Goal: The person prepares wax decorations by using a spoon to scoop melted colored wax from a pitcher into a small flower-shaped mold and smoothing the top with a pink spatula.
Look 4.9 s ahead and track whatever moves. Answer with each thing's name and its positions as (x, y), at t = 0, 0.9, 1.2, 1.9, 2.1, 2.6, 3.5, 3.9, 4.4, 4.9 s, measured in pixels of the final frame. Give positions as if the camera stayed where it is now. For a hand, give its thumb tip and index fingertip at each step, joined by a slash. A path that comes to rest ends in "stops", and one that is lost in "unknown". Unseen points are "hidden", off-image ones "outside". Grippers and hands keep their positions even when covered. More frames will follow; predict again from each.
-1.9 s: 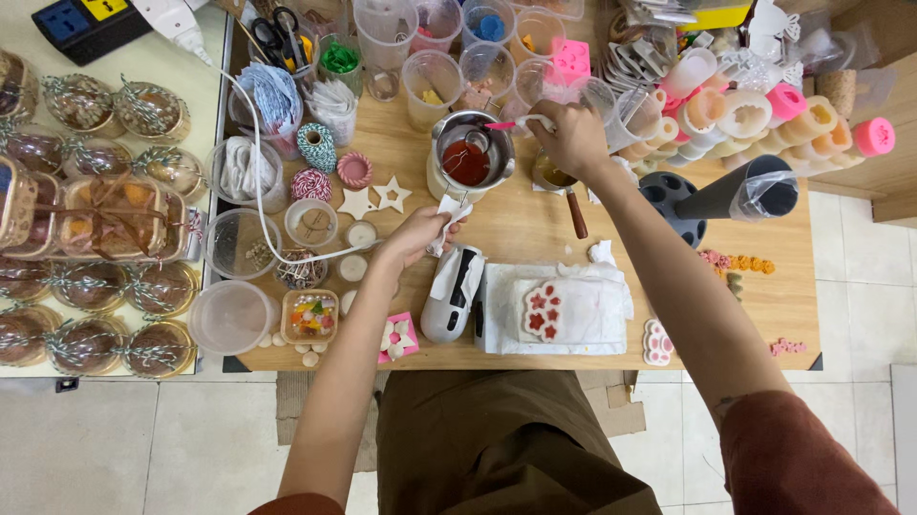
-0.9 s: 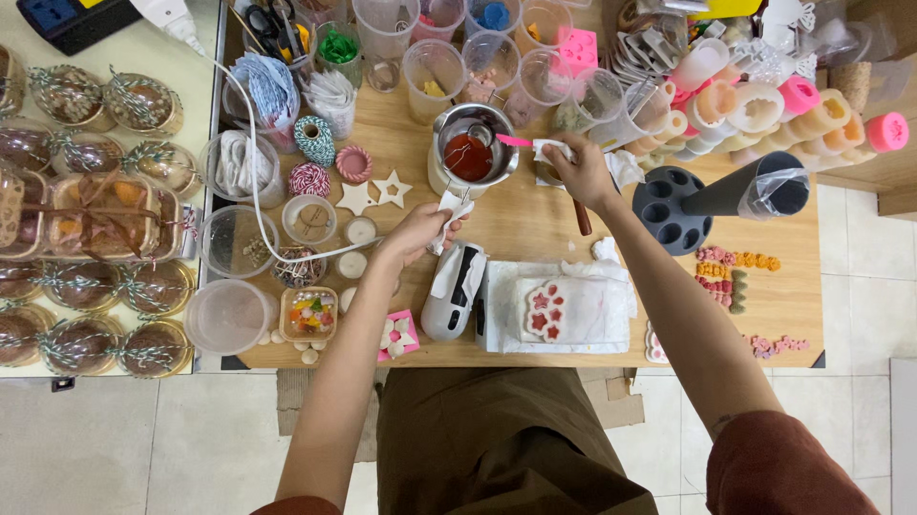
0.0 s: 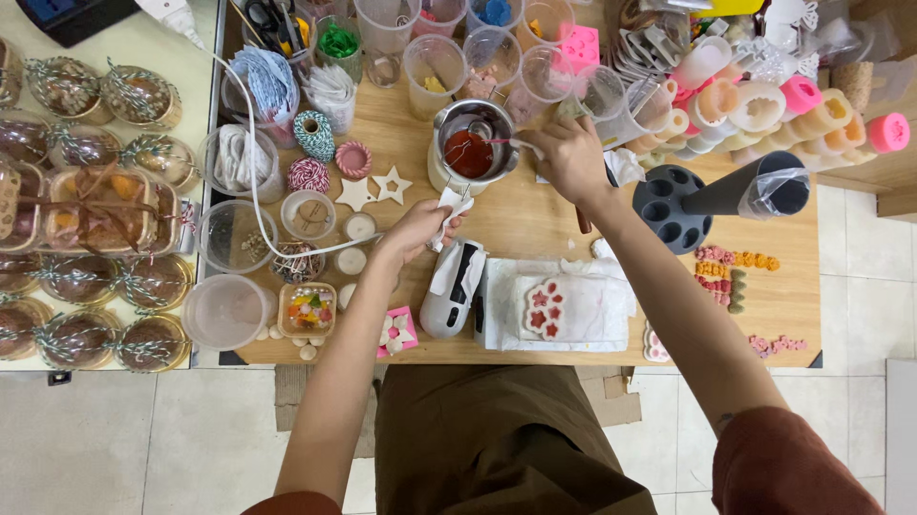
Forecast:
pink plastic spatula: (507, 142) (522, 129) (514, 148) (541, 144) (530, 132) (515, 149) (510, 132) (506, 161) (517, 168) (533, 170)
small crumpled white tissue: (529, 146) (550, 133) (536, 146) (570, 147) (558, 130) (539, 149) (528, 127) (525, 160) (543, 181) (543, 164)
right hand: (537, 158)/(523, 138) (548, 138)/(541, 126) (541, 156)/(528, 142) (570, 153)/(557, 136) (553, 133)/(552, 123) (535, 149)/(539, 140) (524, 131)/(526, 123) (530, 166)/(519, 152) (546, 183)/(530, 171) (563, 186)/(545, 172)

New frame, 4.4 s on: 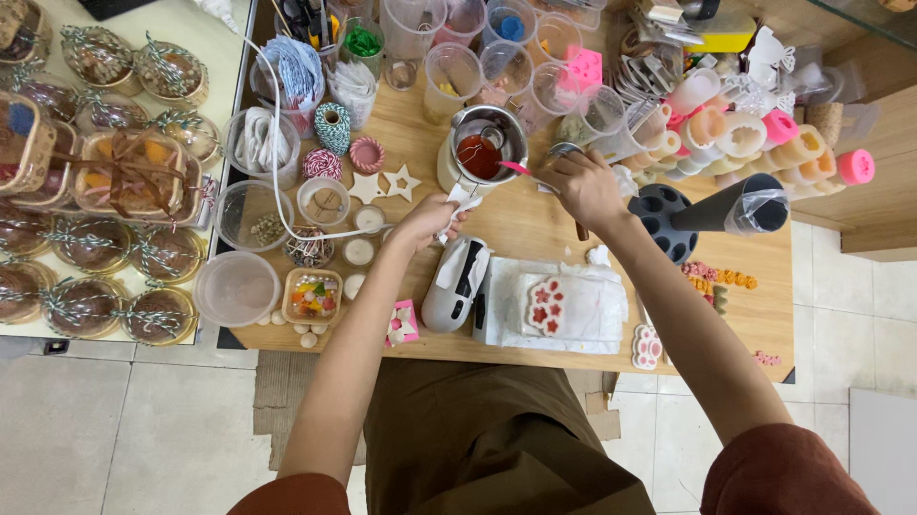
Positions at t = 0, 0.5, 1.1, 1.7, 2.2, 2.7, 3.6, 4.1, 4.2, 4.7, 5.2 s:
pink plastic spatula: (524, 170) (540, 172) (527, 149) (535, 145) (523, 149) (523, 158) (520, 159) (520, 178) (527, 163) (602, 224) (548, 185)
large white paper tissue: (460, 205) (459, 205) (459, 202) (459, 203) (457, 203) (458, 201) (455, 203) (452, 206) (450, 208) (453, 219) (447, 222)
small crumpled white tissue: (549, 183) (548, 168) (548, 151) (552, 145) (542, 147) (538, 169) (538, 171) (532, 191) (544, 181) (618, 254) (571, 206)
left hand: (459, 204)/(471, 211) (458, 204)/(471, 209) (459, 203)/(471, 209) (459, 202)/(472, 208) (456, 201)/(470, 209) (457, 203)/(468, 210) (453, 205)/(466, 211) (450, 208)/(462, 213) (450, 206)/(460, 212) (445, 195)/(445, 218) (442, 198)/(440, 221)
right hand: (551, 185)/(536, 174) (568, 188)/(551, 174) (537, 147)/(548, 154) (546, 143)/(561, 132) (534, 146)/(544, 134) (532, 171)/(541, 163) (533, 169)/(544, 167) (528, 190)/(537, 182) (539, 180)/(551, 177) (618, 245)/(613, 257) (563, 205)/(571, 200)

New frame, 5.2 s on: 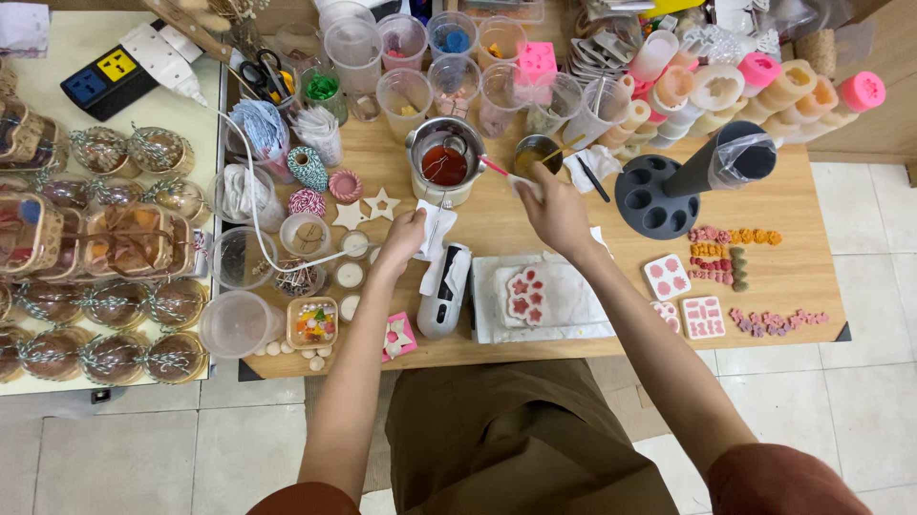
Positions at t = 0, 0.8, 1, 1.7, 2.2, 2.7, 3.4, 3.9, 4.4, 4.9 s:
pink plastic spatula: (503, 172) (509, 169) (549, 167) (618, 263) (589, 245) (596, 241) (589, 241) (592, 251) stops
large white paper tissue: (433, 229) (424, 233) (418, 237) (423, 274) (449, 314) (457, 306) (458, 308) (458, 309) (474, 315) (515, 341)
small crumpled white tissue: (526, 186) (560, 180) (569, 179) (623, 300) (580, 268) (589, 267) (590, 278) (603, 293) (587, 306) (555, 336)
left hand: (421, 207)/(427, 229) (412, 215)/(421, 233) (403, 212)/(406, 229) (408, 256)/(410, 263) (437, 293)/(438, 306) (445, 285)/(441, 305) (447, 286)/(447, 301) (447, 287)/(448, 298) (483, 297)/(480, 296) (535, 326)/(529, 322)
right hand: (517, 187)/(526, 181) (536, 183)/(527, 172) (561, 185)/(572, 178) (621, 289)/(619, 299) (589, 270)/(591, 249) (593, 283)/(604, 250) (595, 287)/(603, 262) (606, 304)/(609, 271) (596, 309)/(602, 271) (561, 335)/(556, 303)

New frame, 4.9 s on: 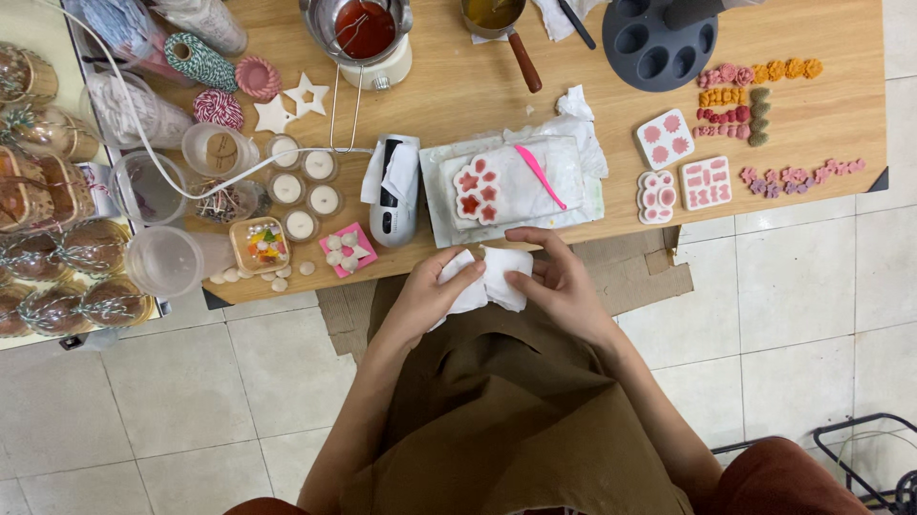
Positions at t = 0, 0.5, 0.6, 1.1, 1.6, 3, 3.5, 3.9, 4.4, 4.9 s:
white flower mold with red wax: (477, 190) (477, 190) (477, 190) (477, 190) (477, 190) (491, 210) (494, 210) (496, 211) (519, 216) (549, 222)
large white paper tissue: (463, 282) (471, 287) (472, 288) (472, 282) (461, 262) (461, 235) (463, 235) (464, 236) (476, 246) (476, 252)
small crumpled white tissue: (506, 276) (512, 273) (516, 270) (511, 276) (529, 255) (523, 243) (523, 246) (521, 245) (542, 244) (562, 248)
left hand: (482, 266)/(485, 257) (489, 270)/(487, 269) (492, 274)/(487, 268) (498, 279)/(492, 261) (498, 272)/(478, 230) (489, 242)/(461, 202) (490, 244)/(462, 202) (489, 245)/(463, 203) (501, 256)/(482, 214) (501, 258)/(487, 223)
right hand: (512, 276)/(511, 236) (520, 263)/(528, 213) (522, 262)/(533, 211) (530, 251)/(526, 227) (538, 258)/(536, 225) (534, 231)/(512, 236) (526, 235)/(513, 236) (523, 235)/(510, 237) (549, 235)/(533, 226) (571, 242)/(552, 231)

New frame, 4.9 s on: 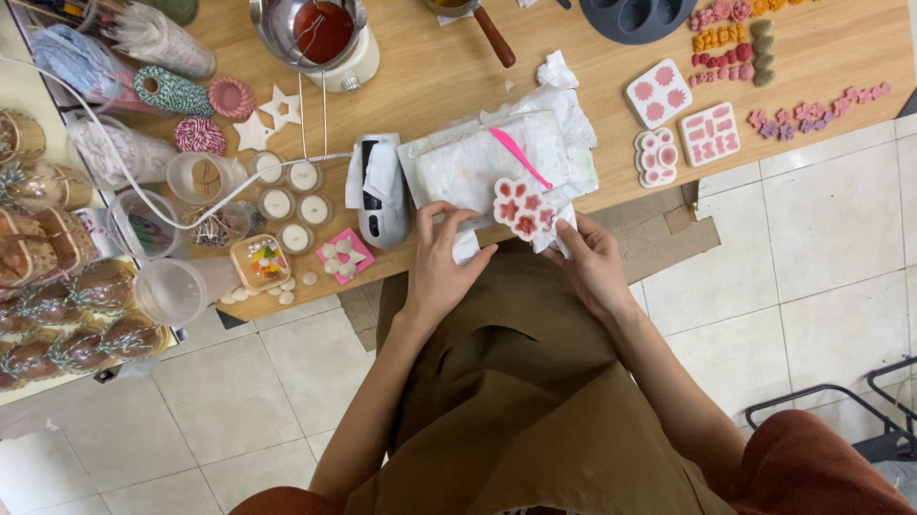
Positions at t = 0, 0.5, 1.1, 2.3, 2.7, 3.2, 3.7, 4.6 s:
white flower mold with red wax: (524, 209) (633, 220) (626, 184) (622, 173) (631, 172) stops
large white paper tissue: (466, 246) (442, 271) (443, 274) (446, 276) (446, 274) (420, 272) (423, 279) (446, 271)
small crumpled white tissue: (556, 229) (636, 242) (617, 212) (613, 205) (625, 213) (683, 209) (691, 178) (626, 138)
left hand: (493, 249)/(473, 216) (470, 263)/(453, 237) (471, 268)/(454, 244) (475, 271)/(459, 247) (475, 268)/(457, 239) (395, 237)/(422, 226) (437, 266)/(431, 235) (437, 252)/(459, 236)
right hand: (564, 222)/(544, 212) (645, 240)/(622, 229) (627, 208)/(615, 198) (623, 204)/(616, 202) (634, 216)/(627, 218) (700, 209)/(686, 203) (691, 188)/(692, 159) (616, 142)/(610, 127)

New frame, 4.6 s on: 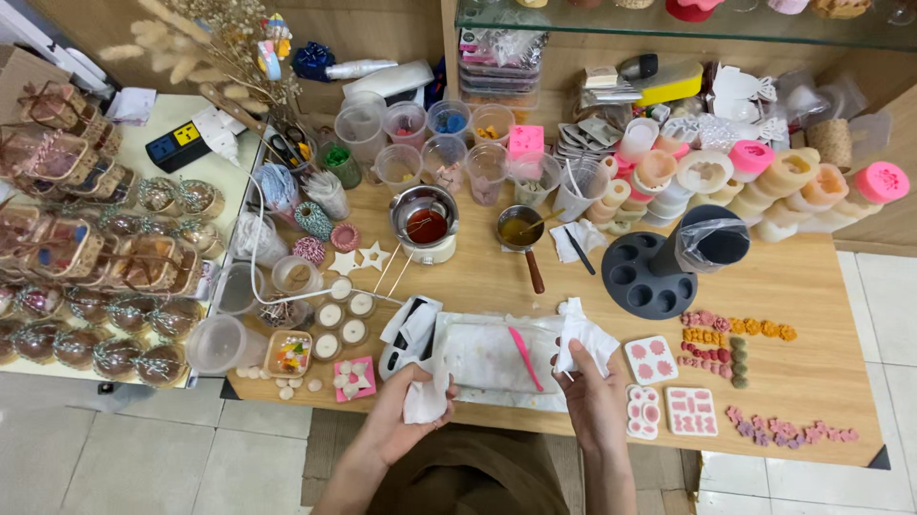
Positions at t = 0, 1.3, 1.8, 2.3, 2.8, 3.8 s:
large white paper tissue: (427, 392) (397, 316) (375, 330) (370, 343) (372, 351) (380, 290)
small crumpled white tissue: (585, 346) (569, 289) (553, 122) (523, 143) (529, 137) (490, 307)
pink square silicone mold: (526, 143) (526, 143) (526, 143) (520, 155) (525, 151) (478, 310)
left hand: (426, 374)/(447, 370) (380, 310)/(388, 308) (360, 328)/(364, 323) (357, 341)/(356, 335) (360, 348)/(358, 341) (367, 291)/(372, 284)
right hand: (577, 346)/(576, 335) (569, 290)/(568, 278) (539, 140)/(557, 118) (532, 173)/(532, 130) (532, 168)/(536, 128) (486, 340)/(484, 290)

